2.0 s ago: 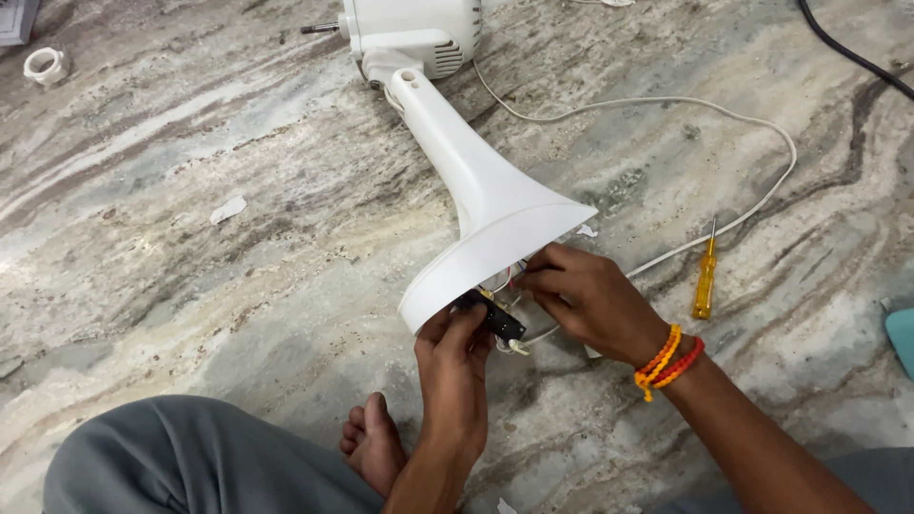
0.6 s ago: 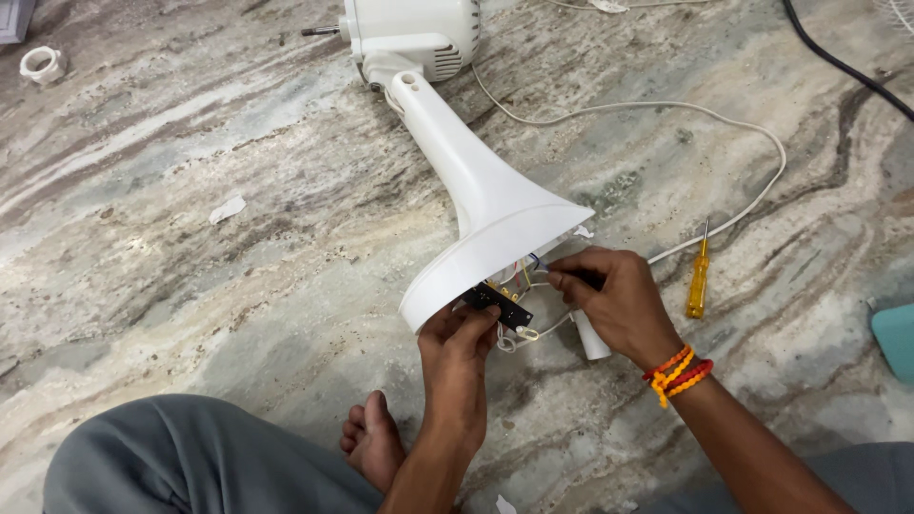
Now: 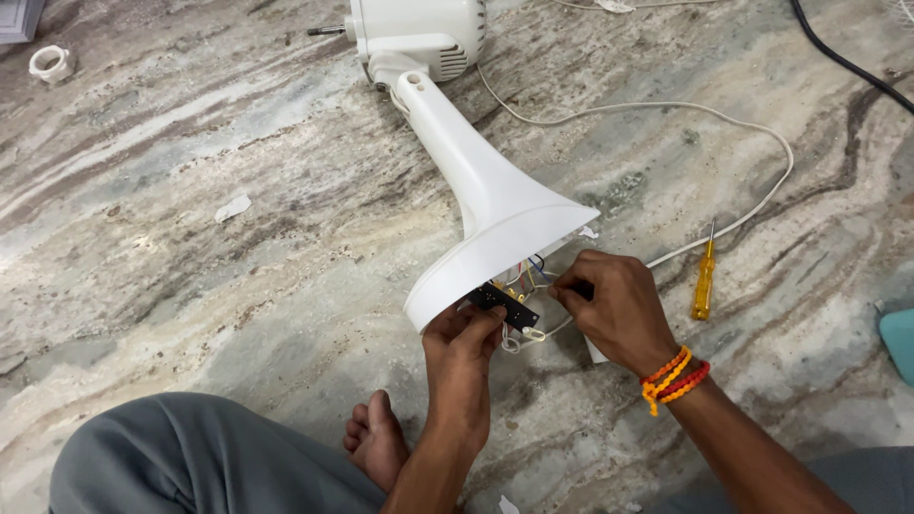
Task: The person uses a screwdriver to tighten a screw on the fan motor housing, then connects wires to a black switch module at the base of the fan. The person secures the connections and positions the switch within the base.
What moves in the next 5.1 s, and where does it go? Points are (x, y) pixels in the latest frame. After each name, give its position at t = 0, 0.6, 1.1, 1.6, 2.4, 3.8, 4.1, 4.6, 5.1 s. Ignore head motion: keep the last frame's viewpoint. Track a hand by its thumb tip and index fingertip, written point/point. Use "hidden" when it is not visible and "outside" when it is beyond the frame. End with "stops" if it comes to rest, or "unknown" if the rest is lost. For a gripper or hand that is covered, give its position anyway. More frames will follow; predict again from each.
bunch of thin fan wires: (533, 278) (534, 278) (529, 278) (530, 280) (521, 280) (514, 290) stops
left hand: (498, 312)/(490, 303) (498, 311)/(490, 300) (499, 311)/(492, 301) (499, 311)/(491, 303) (505, 318)/(498, 296) stops
right hand: (555, 290)/(559, 290) (561, 303)/(566, 293) (544, 290)/(543, 284) (548, 296)/(551, 293) (538, 291)/(534, 288) (531, 286)/(522, 279) stops

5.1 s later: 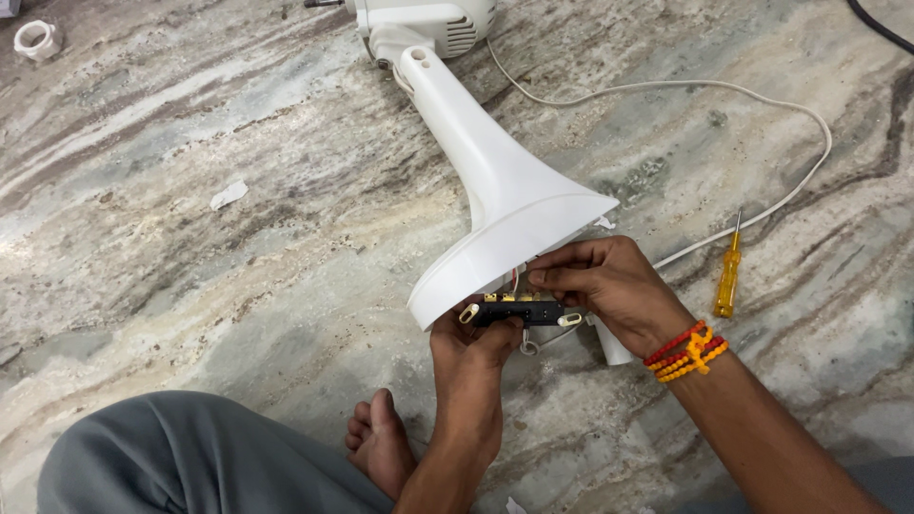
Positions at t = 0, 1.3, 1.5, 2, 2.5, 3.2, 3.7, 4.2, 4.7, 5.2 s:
left hand: (514, 323)/(497, 300) (517, 324)/(495, 291) (516, 319)/(499, 291) (527, 315)/(507, 298) (531, 315)/(508, 294) (524, 313)/(504, 289) (527, 315)/(505, 286) (517, 326)/(501, 288) (501, 320)/(497, 295) (508, 321)/(503, 293)
right hand: (542, 279)/(534, 272) (551, 276)/(534, 276) (545, 297)/(530, 281) (535, 303)/(526, 292) (543, 281)/(535, 281) (546, 300)/(536, 290) (538, 292)/(534, 287) (553, 273)/(546, 265) (540, 294)/(534, 276) (543, 292)/(532, 270)

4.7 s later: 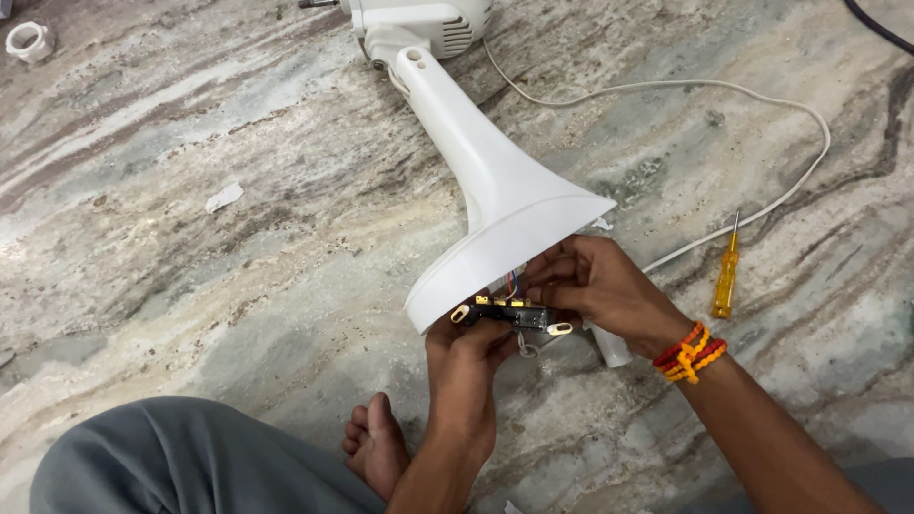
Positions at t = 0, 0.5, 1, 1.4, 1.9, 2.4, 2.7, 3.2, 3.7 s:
black switch module: (510, 314) (517, 314) (524, 313) (524, 314) (529, 322) (528, 323) (525, 322) (523, 322) (516, 326)
left hand: (500, 321)/(496, 297) (507, 322)/(502, 294) (520, 327)/(517, 293) (523, 328)/(520, 295) (502, 296)/(510, 289) (508, 297)/(516, 297) (495, 299)/(505, 291) (512, 296)/(516, 306) (518, 306)/(511, 305)
right hand: (539, 295)/(533, 276) (542, 293)/(531, 270) (527, 283)/(524, 277) (527, 280)/(521, 279) (524, 279)/(513, 277) (522, 281)/(512, 284) (527, 276)/(517, 279) (522, 283)/(515, 283) (517, 290)/(511, 295)

